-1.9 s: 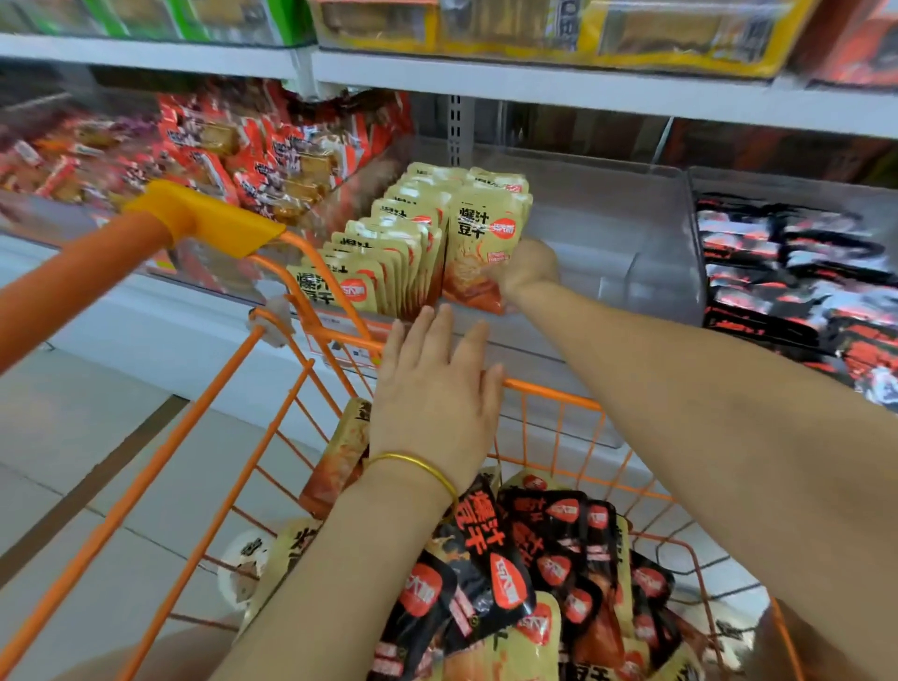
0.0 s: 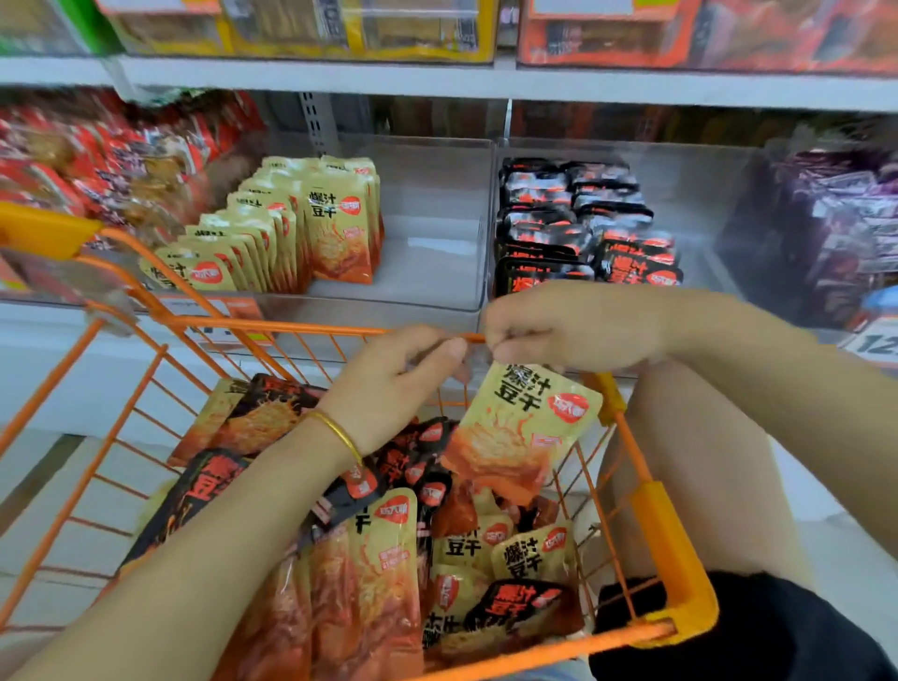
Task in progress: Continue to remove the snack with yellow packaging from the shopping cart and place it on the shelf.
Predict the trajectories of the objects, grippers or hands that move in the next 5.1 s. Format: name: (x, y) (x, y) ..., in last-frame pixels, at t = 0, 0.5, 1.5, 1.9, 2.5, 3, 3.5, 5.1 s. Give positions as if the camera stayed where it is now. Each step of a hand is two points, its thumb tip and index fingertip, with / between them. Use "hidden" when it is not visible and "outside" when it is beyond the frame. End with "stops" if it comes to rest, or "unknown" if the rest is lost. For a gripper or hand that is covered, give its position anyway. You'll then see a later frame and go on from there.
yellow dried tofu snack packet: (519, 428) (355, 279) (324, 229) (324, 229) (324, 229) (324, 229) hidden hidden
yellow dried tofu snack packet: (536, 557) (536, 557) (536, 557) (516, 527) (488, 485) (363, 277) (342, 246) (324, 236)
yellow dried tofu snack packet: (480, 468) (480, 468) (480, 468) (480, 468) (480, 468) (480, 468) (480, 468) (485, 444)
left hand: (473, 341)/(479, 361) (335, 261)/(333, 254) (362, 310)/(358, 296) (467, 371)/(470, 350) (458, 338)/(467, 349) (333, 266)/(321, 250) (338, 303)/(323, 276) (427, 352)/(442, 328)
right hand: (484, 350)/(501, 357) (365, 273)/(367, 285) (354, 225)/(370, 216) unknown

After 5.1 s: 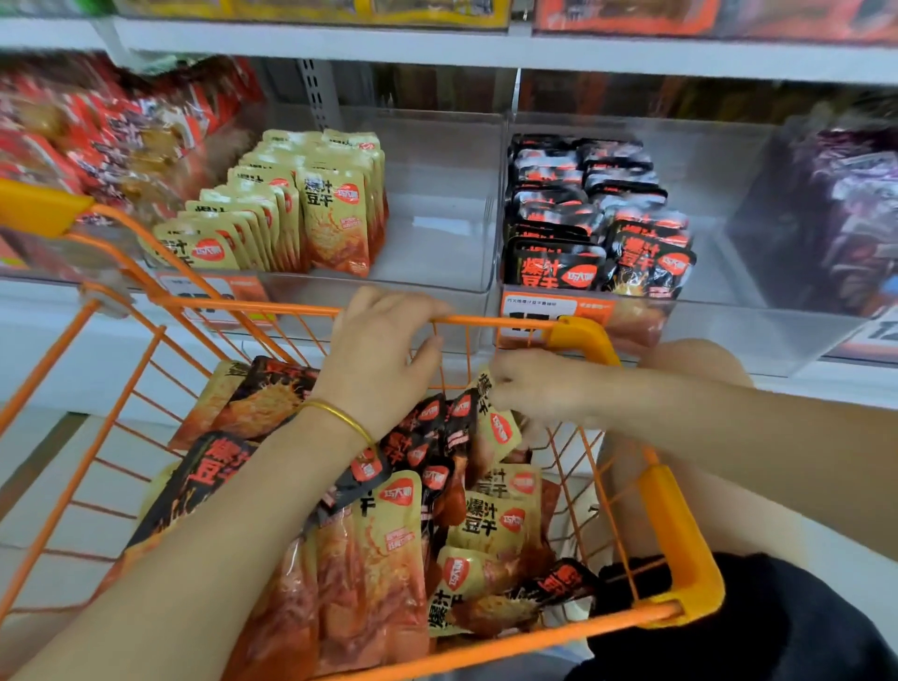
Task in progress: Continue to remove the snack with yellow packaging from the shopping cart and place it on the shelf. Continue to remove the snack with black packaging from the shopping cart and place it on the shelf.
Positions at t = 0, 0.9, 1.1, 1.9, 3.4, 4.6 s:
yellow dried tofu snack packet: (491, 427) (358, 202) (340, 224) stops
black dried tofu snack packet: (356, 475) (356, 475) (356, 475) (356, 475) (644, 282) (693, 298)
left hand: (435, 334)/(450, 310) (328, 278)/(303, 238) (343, 287)/(319, 249) (262, 265)/(271, 246) (610, 296)/(636, 287) (489, 382)/(506, 372)
right hand: (493, 390)/(515, 389) (375, 215)/(390, 214) (353, 239)/(364, 247) (319, 387)/(349, 393) (635, 293)/(685, 295) (508, 425)/(513, 413)

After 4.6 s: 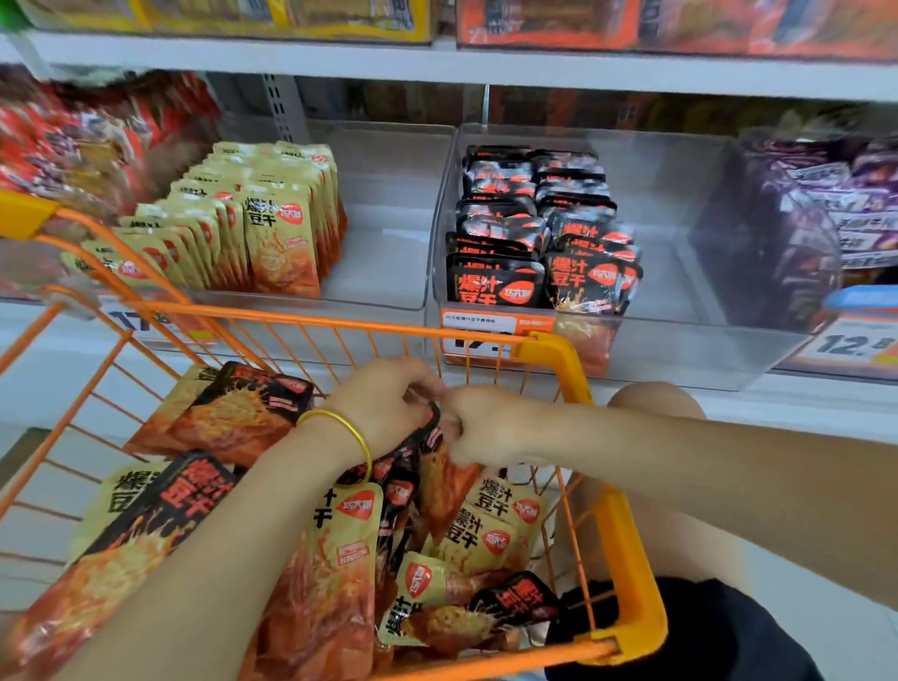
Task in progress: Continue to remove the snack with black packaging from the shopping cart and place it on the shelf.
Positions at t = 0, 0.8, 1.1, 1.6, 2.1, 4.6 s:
black dried tofu snack packet: (446, 470) (600, 254) (634, 239) (576, 302) (607, 223) (579, 306)
yellow dried tofu snack packet: (477, 545) (477, 545) (477, 545) (477, 545) (477, 545) (484, 467)
left hand: (428, 402)/(446, 391) (553, 233)/(554, 227) (526, 254)/(546, 240) (526, 256)/(547, 241) (585, 234)/(565, 162) (431, 403)/(450, 390)
right hand: (450, 445)/(453, 434) (613, 246)/(618, 245) (643, 225)/(654, 222) (578, 300)/(626, 299) (619, 207)/(638, 210) (460, 435)/(470, 424)

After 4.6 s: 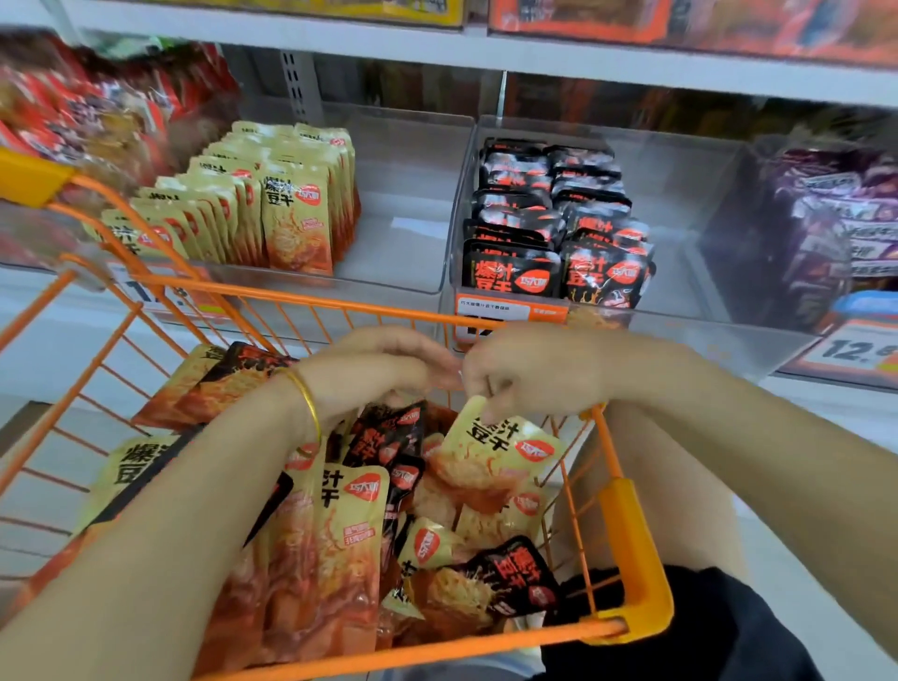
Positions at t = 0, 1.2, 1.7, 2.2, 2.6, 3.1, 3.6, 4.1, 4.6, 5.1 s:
yellow dried tofu snack packet: (491, 452) (294, 214) (292, 224) stops
black dried tofu snack packet: (232, 382) (232, 382) (232, 382) (254, 408) (314, 382) (651, 204) (609, 292) (626, 289) stops
black dried tofu snack packet: (211, 453) (211, 453) (211, 453) (211, 453) (211, 453) (211, 453) (211, 453) (434, 558) (504, 445) (690, 204)
left hand: (444, 383)/(464, 371) (234, 249)/(255, 228) (213, 231)/(227, 213) (285, 281)/(293, 267) (332, 251)/(334, 259) (552, 244)/(544, 192) (522, 311)/(534, 301) (496, 510)/(481, 495) (492, 385)/(479, 381) (541, 268)/(560, 251)
right hand: (471, 417)/(481, 406) (293, 246)/(309, 249) (259, 324)/(282, 327) (250, 402)/(291, 379) (363, 384)/(342, 369) (658, 225)/(694, 219) (604, 303)/(646, 306) (544, 337)/(538, 326) (570, 316)/(552, 342) (697, 194)/(715, 180)

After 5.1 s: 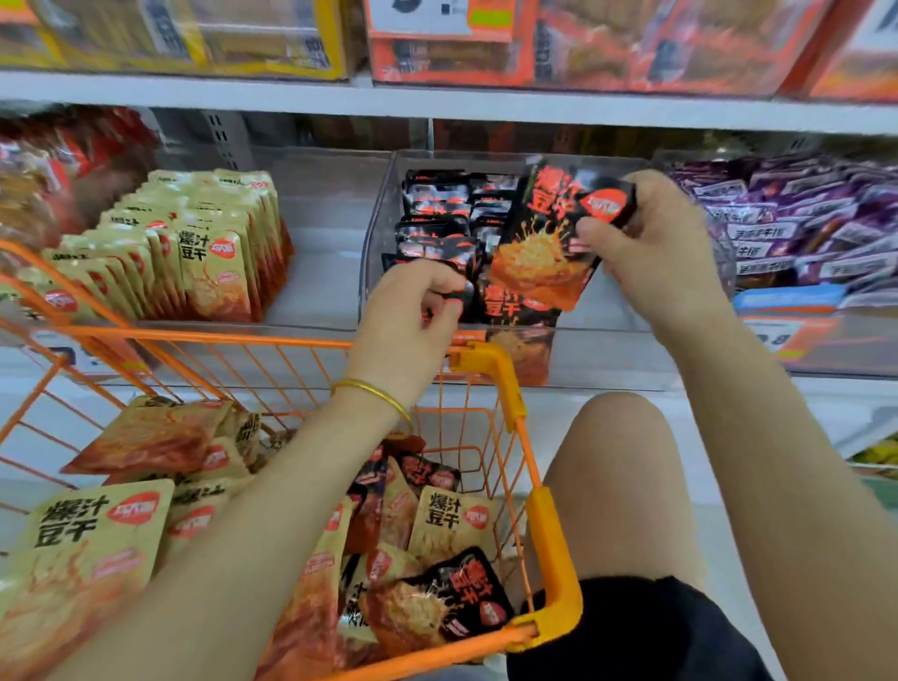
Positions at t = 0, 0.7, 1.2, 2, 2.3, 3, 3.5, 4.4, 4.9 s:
black dried tofu snack packet: (558, 236) (529, 334) (532, 351) (532, 351) (532, 351) hidden hidden hidden hidden
black dried tofu snack packet: (435, 604) (435, 604) (476, 480) (545, 266) (564, 264) (541, 333) stops
left hand: (449, 299)/(463, 282) (447, 358)/(455, 357) (410, 433)/(418, 437) (497, 271)/(508, 259) (524, 247)/(528, 184) (505, 305)/(516, 301) (469, 315)/(507, 301) (329, 377)/(336, 374) (285, 388)/(300, 386)
right hand: (577, 221)/(592, 207) (560, 292)/(589, 263) unknown

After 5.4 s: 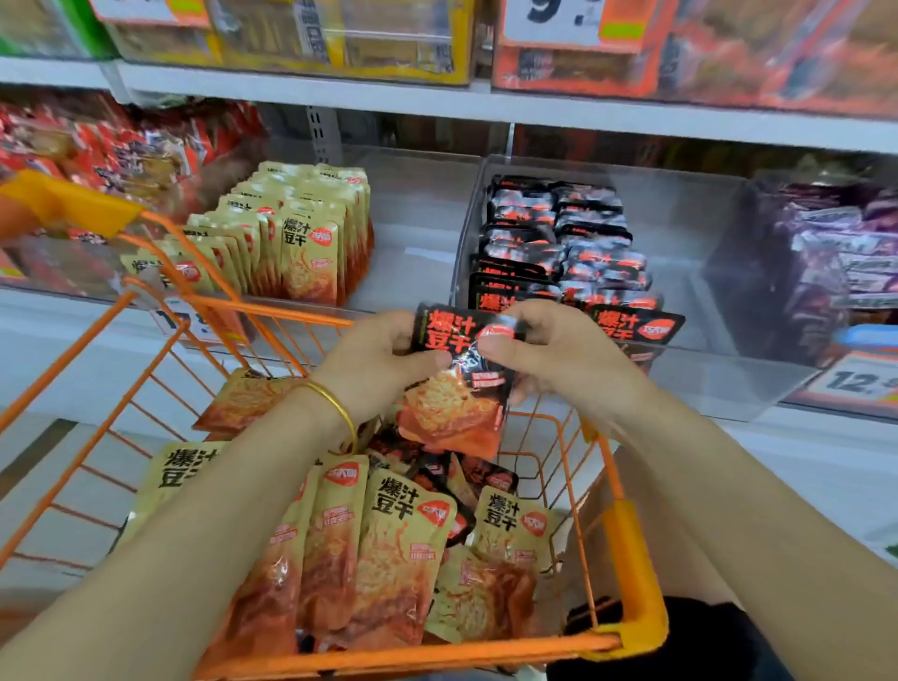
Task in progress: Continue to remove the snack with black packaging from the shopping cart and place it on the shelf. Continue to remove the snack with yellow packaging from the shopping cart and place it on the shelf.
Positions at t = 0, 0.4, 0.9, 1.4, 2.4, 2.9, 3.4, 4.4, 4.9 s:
black dried tofu snack packet: (460, 379) (678, 257) (674, 204) (642, 231) (643, 220) (643, 220) (643, 220) hidden hidden
yellow dried tofu snack packet: (393, 555) (393, 555) (393, 555) (393, 555) (393, 555) (401, 521) (307, 265) (269, 252) (269, 252)
yellow dried tofu snack packet: (246, 402) (246, 402) (246, 402) (246, 402) (246, 402) (246, 402) (246, 402) (246, 402) (247, 429)
left hand: (446, 357)/(458, 339) (568, 260)/(571, 243) (606, 276)/(587, 272) (614, 282)/(588, 272) (416, 368)/(413, 375) (401, 387)/(407, 392) (253, 236)/(243, 208) (221, 296)/(252, 283) (213, 310)/(242, 298)
right hand: (475, 345)/(478, 341) (679, 263)/(688, 266) (671, 225)/(678, 227) (663, 246)/(669, 245) unknown

